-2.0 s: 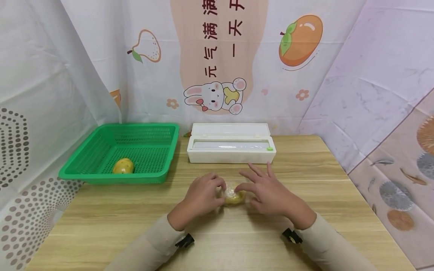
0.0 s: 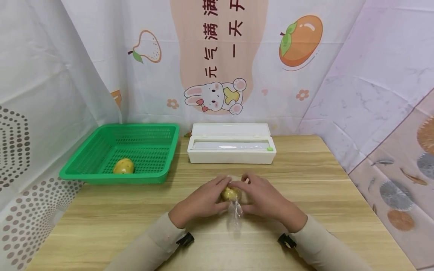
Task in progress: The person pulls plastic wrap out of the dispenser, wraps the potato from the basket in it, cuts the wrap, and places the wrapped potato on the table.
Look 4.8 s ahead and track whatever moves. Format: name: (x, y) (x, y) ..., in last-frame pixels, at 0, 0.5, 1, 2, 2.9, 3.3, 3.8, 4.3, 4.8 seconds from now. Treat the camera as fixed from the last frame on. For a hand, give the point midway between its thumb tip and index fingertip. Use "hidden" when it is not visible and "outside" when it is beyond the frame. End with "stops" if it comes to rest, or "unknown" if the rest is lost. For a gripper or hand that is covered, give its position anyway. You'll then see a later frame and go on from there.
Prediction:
plastic-wrapped yellow potato: (231, 193) (232, 195) (231, 195) (232, 203) (232, 201) (233, 201) (233, 198) (233, 194) (233, 188)
right hand: (231, 199) (230, 197) (231, 198) (233, 192) (234, 194) (237, 199) (235, 200) (235, 194) (235, 187)

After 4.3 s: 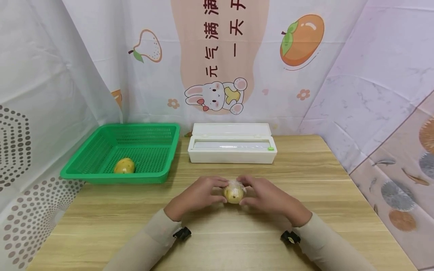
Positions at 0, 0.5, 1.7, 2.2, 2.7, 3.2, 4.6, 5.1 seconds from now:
plastic-wrapped yellow potato: (234, 193) (234, 188) (234, 194) (234, 193) (235, 193) (235, 193) (283, 180) (302, 176)
left hand: (227, 195) (228, 189) (227, 191) (227, 192) (224, 189) (226, 194) (269, 181) (290, 181)
right hand: (236, 194) (236, 187) (236, 191) (238, 189) (239, 185) (240, 187) (289, 174) (309, 170)

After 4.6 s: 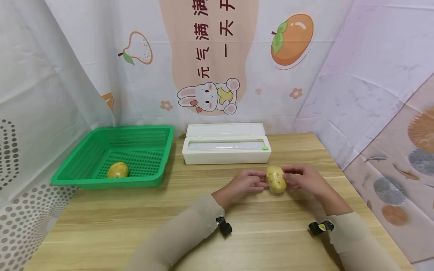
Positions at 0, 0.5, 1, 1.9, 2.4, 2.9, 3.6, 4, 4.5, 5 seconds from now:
plastic-wrapped yellow potato: (276, 180) (294, 175) (308, 174) (305, 173) (302, 174) stops
left hand: (264, 181) (284, 180) (302, 180) (300, 175) (287, 181) (228, 161) (190, 149) (189, 150) (192, 148) (190, 143)
right hand: (283, 173) (303, 168) (316, 167) (313, 165) (313, 161) (277, 152) (259, 148) (257, 146) (257, 145) (257, 142)

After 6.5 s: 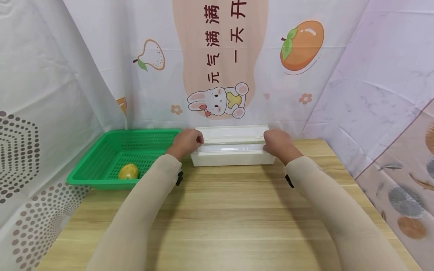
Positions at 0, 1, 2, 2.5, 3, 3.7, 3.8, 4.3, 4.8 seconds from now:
clear plastic wrap sheet: (233, 145) (233, 143) (234, 140) (234, 137) (234, 136) (235, 133) (235, 132) (235, 129) (235, 125)
left hand: (199, 145) (198, 142) (194, 134) (193, 130) (192, 126) (190, 118) (189, 117) (188, 110) (185, 102)
right hand: (267, 146) (269, 139) (271, 132) (274, 129) (276, 126) (278, 117) (279, 116) (281, 110) (284, 102)

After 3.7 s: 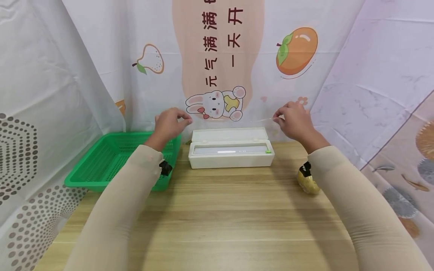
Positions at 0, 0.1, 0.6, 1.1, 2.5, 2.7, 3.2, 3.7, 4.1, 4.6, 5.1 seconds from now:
clear plastic wrap sheet: (232, 135) (232, 134) (232, 131) (232, 127) (233, 117) (232, 116) (232, 116) (233, 124) (234, 135) (234, 153) (233, 177)
left hand: (188, 121) (188, 120) (186, 112) (184, 105) (179, 85) (177, 82) (172, 82) (166, 96) (163, 113) (155, 147) (157, 195)
right hand: (275, 120) (275, 119) (277, 112) (279, 105) (287, 85) (288, 82) (293, 84) (302, 102) (309, 126) (309, 165) (304, 212)

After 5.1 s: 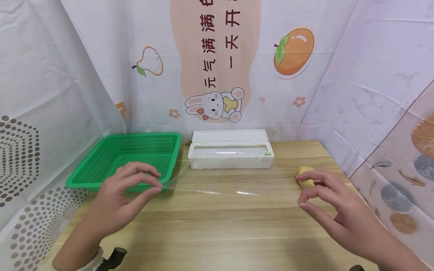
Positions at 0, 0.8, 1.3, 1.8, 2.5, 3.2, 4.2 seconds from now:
clear plastic wrap sheet: (231, 175) (231, 197) (233, 199) stops
left hand: (156, 193) (175, 239) (187, 247) stops
right hand: (301, 208) (286, 251) (284, 247) (280, 236) (272, 163) (268, 153) (269, 197)

